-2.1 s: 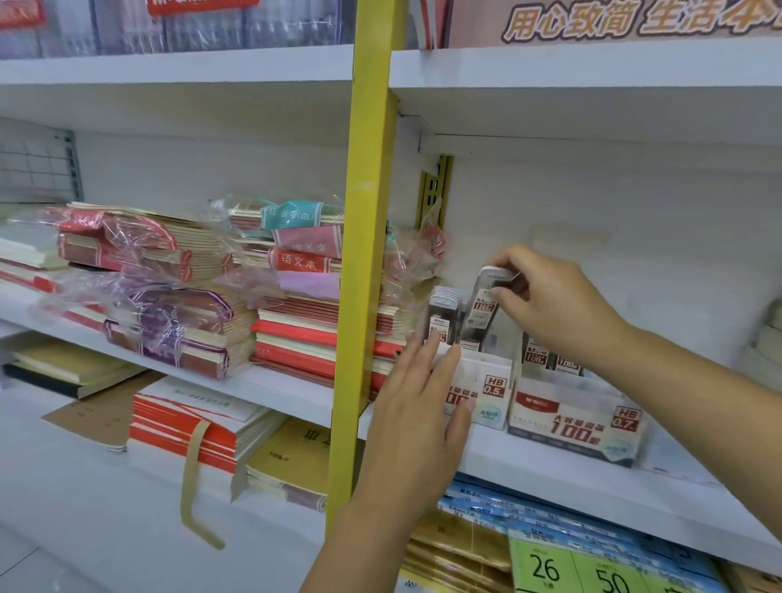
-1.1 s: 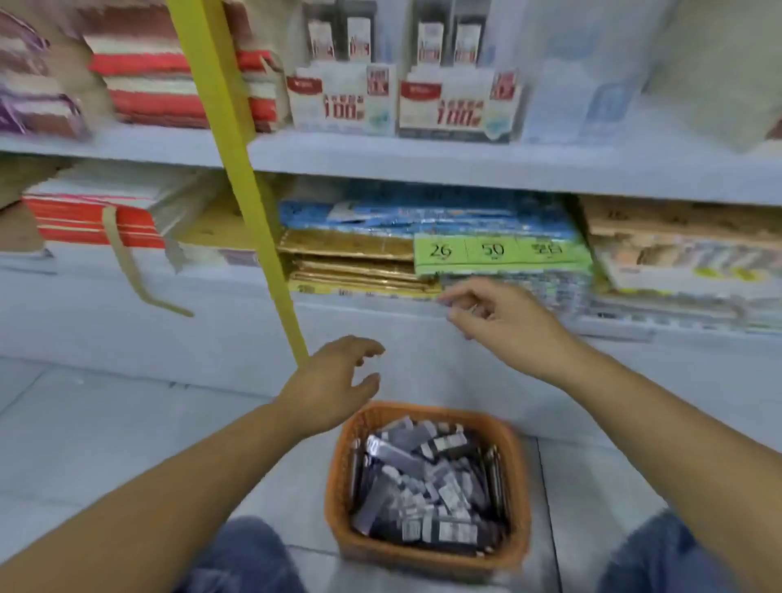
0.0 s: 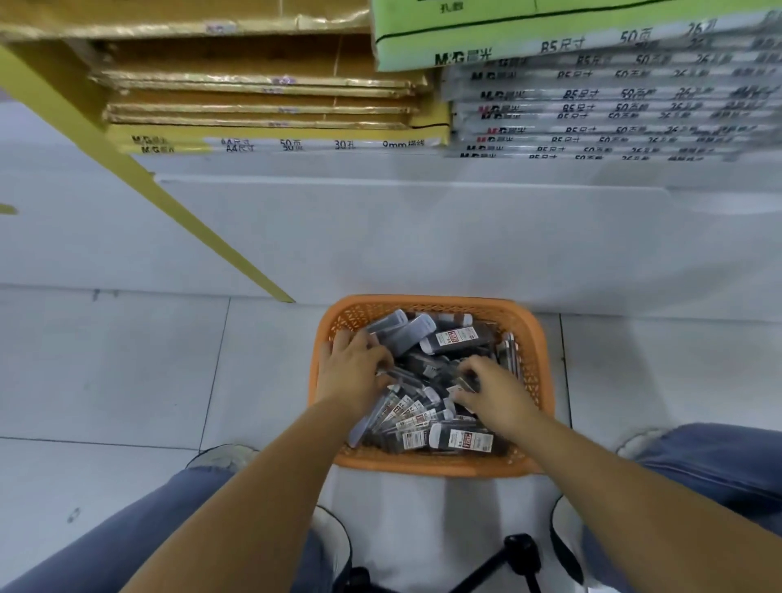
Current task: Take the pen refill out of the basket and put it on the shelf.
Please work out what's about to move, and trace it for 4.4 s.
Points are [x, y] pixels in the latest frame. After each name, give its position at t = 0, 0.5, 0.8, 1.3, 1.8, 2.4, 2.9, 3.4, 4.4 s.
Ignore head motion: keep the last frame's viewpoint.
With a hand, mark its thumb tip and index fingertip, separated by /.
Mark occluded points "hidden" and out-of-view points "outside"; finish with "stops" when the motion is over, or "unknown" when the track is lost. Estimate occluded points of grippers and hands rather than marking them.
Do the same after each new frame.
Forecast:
bunch of lead refill cases: hidden [364, 321] [299, 271] hidden hidden hidden hidden hidden hidden
left hand: [397, 371]/[390, 359] [393, 330]/[388, 339] [380, 262]/[406, 255] unknown
right hand: [448, 391]/[454, 370] [432, 344]/[439, 304] [386, 339]/[376, 262] unknown

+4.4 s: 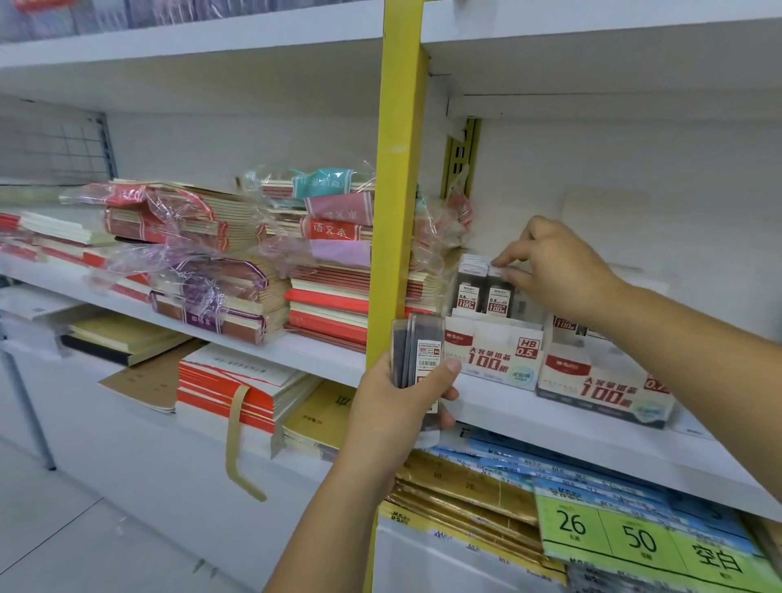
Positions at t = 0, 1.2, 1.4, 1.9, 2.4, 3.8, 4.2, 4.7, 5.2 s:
clear lead refill case: hidden [516, 406] [538, 371] [537, 276] [532, 300] hidden hidden hidden hidden
clear lead refill case: hidden [459, 352] [459, 345] [451, 338] [461, 337] [538, 273] [530, 299] [539, 297] [539, 297]
grey lead refill case: hidden hidden hidden hidden hidden hidden hidden [491, 370] [522, 402]
bunch of lead refill cases: [418, 370] [429, 371] [427, 366] [421, 354] [430, 354] [432, 362] [437, 366] [459, 387] hidden
left hand: [455, 355]/[447, 351] [486, 370]/[462, 356] [459, 344]/[466, 346] [447, 338]/[459, 342] [459, 335]/[466, 329] [452, 357]/[467, 354] [452, 357]/[458, 343] [489, 375]/[501, 361] [474, 396]/[454, 365]
right hand: [498, 270]/[494, 259] [507, 396]/[499, 369] [527, 368]/[515, 296] [535, 250]/[531, 230] [535, 250]/[525, 239] [538, 248]/[544, 229] [535, 265]/[538, 263] [495, 353]/[483, 319] [532, 405]/[528, 370]

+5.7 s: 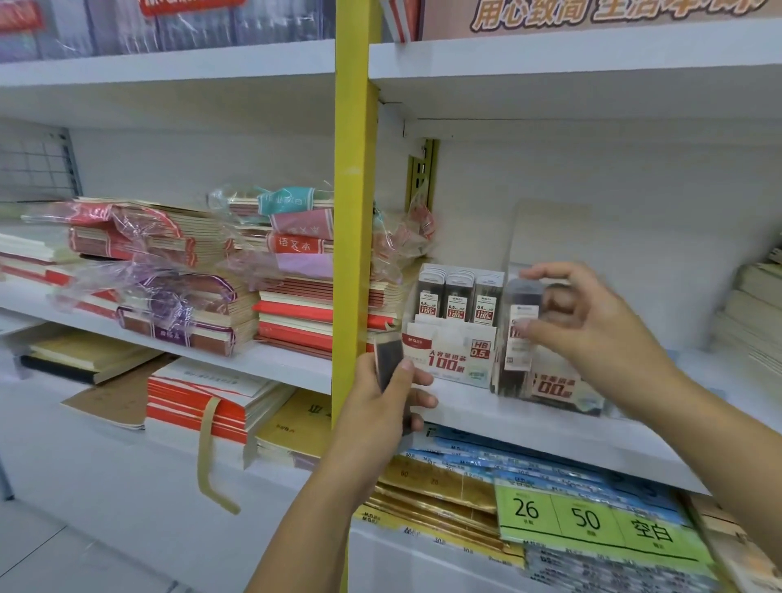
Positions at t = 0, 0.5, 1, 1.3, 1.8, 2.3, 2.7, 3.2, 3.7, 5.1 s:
grey lead refill case: [519, 336] [560, 301] [571, 308] [571, 308] [571, 308] [571, 308] hidden hidden hidden hidden
grey lead refill case: [391, 373] [430, 375] [475, 381] [515, 381] [513, 367] [609, 270] [556, 305] [553, 312] stops
left hand: [409, 355]/[415, 358] [442, 353]/[451, 352] [485, 383]/[498, 366] [492, 388]/[504, 383] [476, 360]/[467, 335] [525, 370]/[521, 318] [526, 378]/[524, 334] [498, 481]/[501, 447] outside outside
right hand: [510, 322]/[518, 276] [556, 289]/[563, 265] [515, 325]/[498, 304] [545, 355]/[542, 345] [532, 400]/[536, 366] [605, 269]/[635, 213] [555, 288]/[557, 270] [607, 425]/[591, 409] outside outside

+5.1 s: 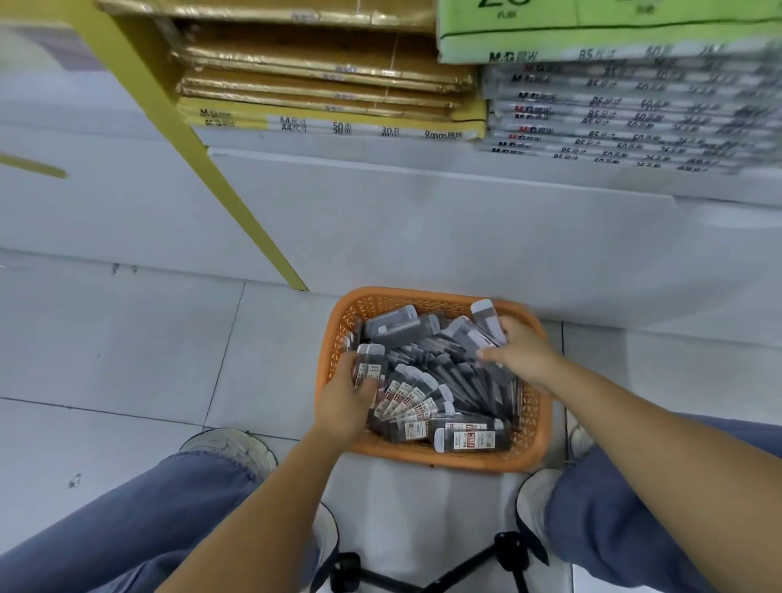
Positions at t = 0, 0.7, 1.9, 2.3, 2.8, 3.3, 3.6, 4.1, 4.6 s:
bunch of lead refill cases: [368, 370] [380, 55] hidden hidden hidden hidden hidden hidden hidden
left hand: [369, 374]/[367, 358] outside/[446, 23] unknown
right hand: [473, 350]/[475, 329] outside unknown

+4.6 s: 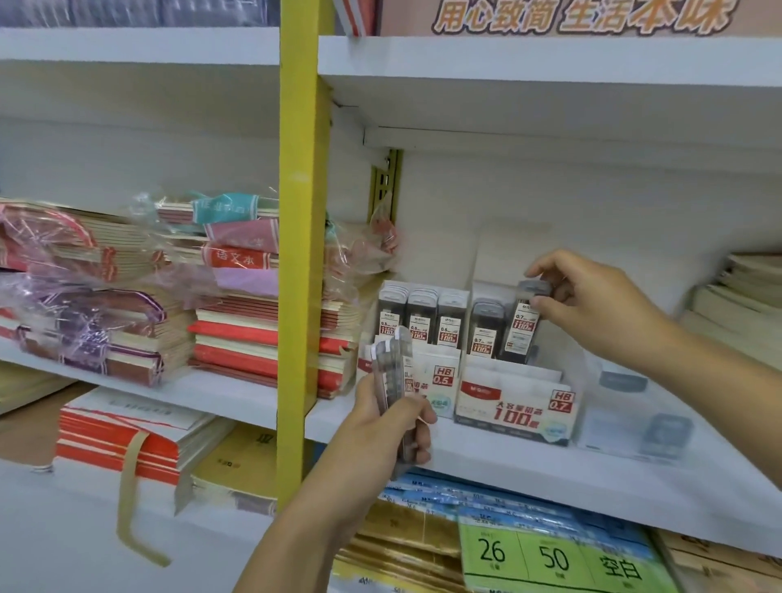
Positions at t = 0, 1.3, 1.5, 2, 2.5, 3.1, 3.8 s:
bunch of lead refill cases: [393, 385] [348, 402] [337, 402] [353, 405] hidden hidden hidden
grey lead refill case: [523, 323] [505, 337] stops
clear lead refill case: hidden [462, 289] [431, 308] [423, 326] [423, 326] [423, 326] hidden
clear lead refill case: hidden hidden hidden hidden [399, 403] [386, 318] hidden
clear lead refill case: hidden hidden hidden hidden [349, 411] [327, 395] [371, 362]
left hand: [424, 397]/[426, 399] [360, 372]/[376, 374] [352, 373]/[366, 374] [375, 383]/[388, 378] [394, 414]/[397, 385] [340, 383]/[349, 391] [377, 379]/[383, 370]
right hand: [529, 302]/[523, 278] [472, 271]/[473, 266] [452, 286]/[448, 277] [434, 304]/[428, 296] [408, 353]/[399, 340] [385, 292]/[388, 273] [378, 325]/[362, 310]

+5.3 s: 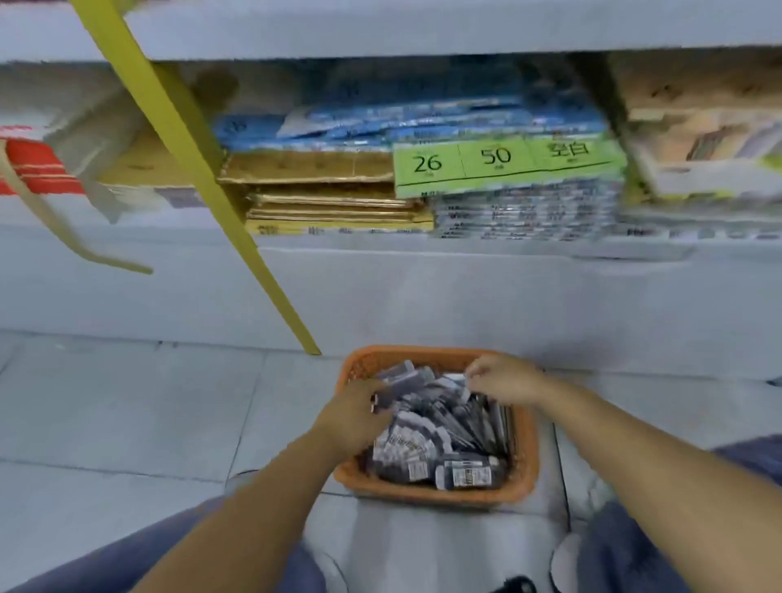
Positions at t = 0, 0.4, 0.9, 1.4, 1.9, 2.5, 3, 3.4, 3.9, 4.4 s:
bunch of lead refill cases: [403, 443] [403, 443] [411, 441] [383, 419] [386, 357] [341, 130] [322, 95] [308, 95] [290, 40] outside
grey lead refill case: hidden hidden hidden hidden [450, 357] [413, 103] [423, 21] [439, 6] outside outside
left hand: [391, 410]/[390, 395] [413, 446]/[386, 417] [409, 446]/[396, 433] [383, 419]/[381, 413] [411, 351]/[410, 357] [402, 106]/[398, 108] [367, 94]/[350, 67] [348, 86]/[322, 61] [331, 27]/[305, 3] outside
right hand: [463, 381]/[466, 390] [452, 427]/[467, 401] [456, 435]/[467, 402] [463, 424]/[465, 410] [444, 337]/[443, 315] [389, 17]/outside outside outside outside outside

